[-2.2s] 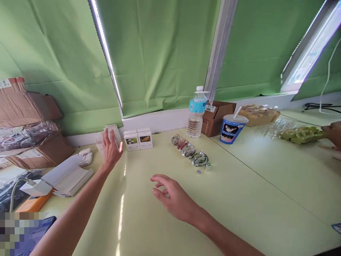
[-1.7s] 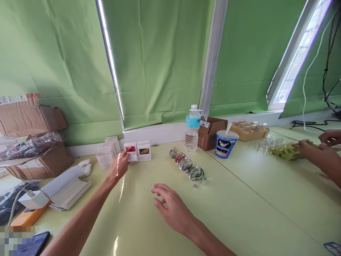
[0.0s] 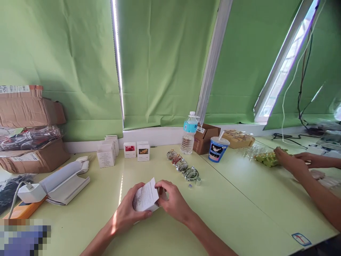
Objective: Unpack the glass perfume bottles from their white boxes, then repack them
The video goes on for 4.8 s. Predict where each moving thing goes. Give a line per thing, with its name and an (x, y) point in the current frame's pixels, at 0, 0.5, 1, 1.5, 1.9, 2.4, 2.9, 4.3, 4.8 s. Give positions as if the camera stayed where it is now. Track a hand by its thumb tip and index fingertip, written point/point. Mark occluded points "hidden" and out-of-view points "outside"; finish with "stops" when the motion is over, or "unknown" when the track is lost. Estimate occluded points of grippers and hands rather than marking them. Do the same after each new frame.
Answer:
white perfume box: (145, 197) (147, 197) (149, 199) (153, 203) (154, 202) (147, 193) (125, 190) stops
glass perfume bottle: hidden hidden hidden hidden hidden (161, 188) (159, 202) (154, 197) (153, 197)
silver bottle cap: hidden hidden hidden hidden hidden (169, 184) (164, 190) (211, 194) (212, 191)
left hand: (150, 212)/(146, 186) (150, 212)/(147, 186) (149, 217)/(148, 190) (151, 221)/(150, 192) (150, 218)/(149, 192) (138, 206)/(138, 184) (158, 212)/(152, 187) (152, 205)/(152, 196) (152, 205)/(152, 196)
right hand: (157, 196)/(154, 194) (158, 197)/(159, 205) (157, 208)/(155, 207) (155, 211)/(157, 209) (154, 211)/(157, 208) (165, 188)/(164, 186) (163, 194)/(161, 193) (213, 199)/(212, 200) (211, 197)/(211, 193)

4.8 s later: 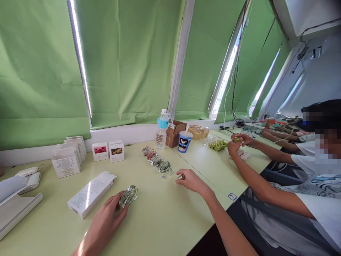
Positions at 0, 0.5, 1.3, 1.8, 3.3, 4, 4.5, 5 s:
glass perfume bottle: (128, 196) (129, 195) (158, 188) (170, 177) hidden (169, 176) stops
white cardboard insert: (107, 178) (107, 178) (107, 178) (107, 178) (139, 152) (109, 183) (78, 177) (52, 185)
left hand: (127, 204)/(127, 196) (128, 205)/(128, 195) (128, 208)/(130, 198) (128, 209)/(131, 200) (114, 200)/(107, 178) (98, 190)/(103, 178) (64, 190)/(64, 173) unknown
right hand: (180, 182)/(180, 179) (179, 181)/(181, 177) (158, 182)/(161, 182) (172, 171)/(175, 172) (146, 153)/(146, 156) (128, 165)/(126, 168) (126, 169)/(121, 173) (128, 170)/(123, 175)

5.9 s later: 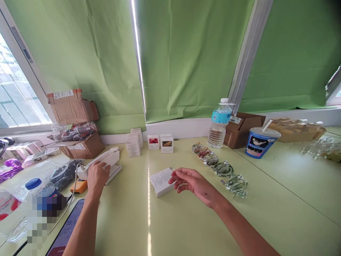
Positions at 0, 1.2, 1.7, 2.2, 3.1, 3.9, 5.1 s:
white perfume box: (163, 182) (163, 182) (164, 182) (146, 167) (130, 153) stops
white perfume box with yellow picture: (167, 144) (167, 144) (167, 144) (167, 144) (167, 144) (168, 181) (169, 190)
white cardboard insert: (104, 164) (105, 166) (106, 170) stops
left hand: (110, 165)/(107, 164) (108, 166)/(101, 163) (158, 180)/(154, 166) unknown
right hand: (177, 171)/(173, 178) (173, 176)/(171, 183) (168, 180)/(172, 180) (169, 180)/(164, 171) (170, 188)/(165, 182) (180, 169)/(176, 172) (177, 188)/(173, 177)

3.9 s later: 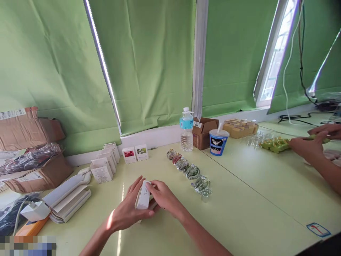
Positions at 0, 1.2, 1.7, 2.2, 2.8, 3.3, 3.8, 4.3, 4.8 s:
white perfume box with yellow picture: (143, 196) (143, 206) (141, 197) (136, 197) (137, 200) (138, 199) (140, 206) (140, 207) (135, 204)
left hand: (152, 210)/(147, 180) (149, 223)/(146, 194) (144, 211)/(140, 188) (142, 208)/(139, 188) (142, 214)/(141, 191) (143, 213)/(140, 190) (147, 225)/(144, 194) (146, 225)/(144, 197) (141, 218)/(140, 191)
right hand: (148, 182)/(146, 185) (147, 203)/(145, 191) (148, 192)/(145, 191) (143, 200)/(142, 204) (144, 206)/(144, 202) (145, 202)/(142, 200) (146, 210)/(143, 211) (144, 210)/(142, 209) (150, 199)/(146, 198)

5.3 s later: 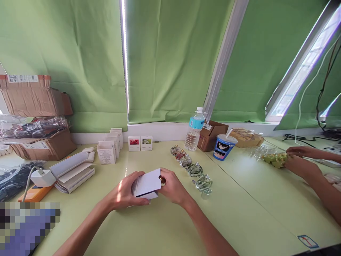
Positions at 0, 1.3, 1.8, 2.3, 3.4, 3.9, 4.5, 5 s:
white perfume box with yellow picture: (140, 190) (112, 188) stops
glass perfume bottle with gold nozzle: hidden (153, 190) (150, 190) (151, 186) (152, 187) (153, 188) (166, 202) (188, 205)
gold bottle cap: (163, 181) (162, 180) (162, 178) (223, 206) (229, 207) (220, 212) stops
white cardboard insert: (149, 183) (135, 168) stops
left hand: (148, 202)/(146, 177) (160, 201)/(157, 183) (152, 194)/(156, 189) (153, 192)/(153, 190) (154, 192)/(153, 188) (155, 194)/(154, 190) (167, 216)/(171, 203) (161, 200)/(162, 193)
right hand: (157, 186)/(155, 185) (161, 181)/(163, 185) (159, 179)/(159, 181) (222, 209)/(220, 211) (226, 209)/(231, 214) (214, 213)/(216, 212) (170, 206)/(172, 194) (191, 200)/(192, 200)

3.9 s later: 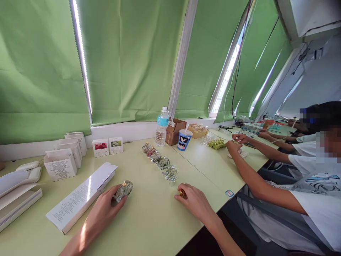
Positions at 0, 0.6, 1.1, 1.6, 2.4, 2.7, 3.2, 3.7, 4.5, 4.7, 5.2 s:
white perfume box with yellow picture: (70, 207) (70, 207) (70, 207) (70, 207) (117, 196) (115, 198) (107, 207) stops
glass perfume bottle with gold nozzle: (124, 191) (137, 201) (158, 196) (176, 184) (180, 181) stops
white cardboard insert: (103, 175) (103, 175) (103, 175) (103, 175) (134, 186) (135, 177) (124, 168) (104, 168) (25, 178) (13, 180) (16, 180)
left hand: (126, 197)/(126, 192) (138, 214)/(143, 200) (132, 200)/(134, 193) (115, 188)/(114, 183) (119, 205)/(117, 178) (120, 206)/(116, 179) (113, 192)/(118, 182) (93, 178)/(93, 166) (10, 190)/(6, 182) (3, 195)/outside (5, 198)/outside
right hand: (178, 195)/(180, 194) (141, 203)/(143, 191) (160, 190)/(161, 191) (180, 178)/(181, 179) (138, 186)/(145, 171) (146, 170)/(146, 162) (136, 156)/(134, 154) (128, 156)/(125, 153) (128, 167)/(122, 168) (127, 169)/(121, 172) (121, 177)/(116, 183)

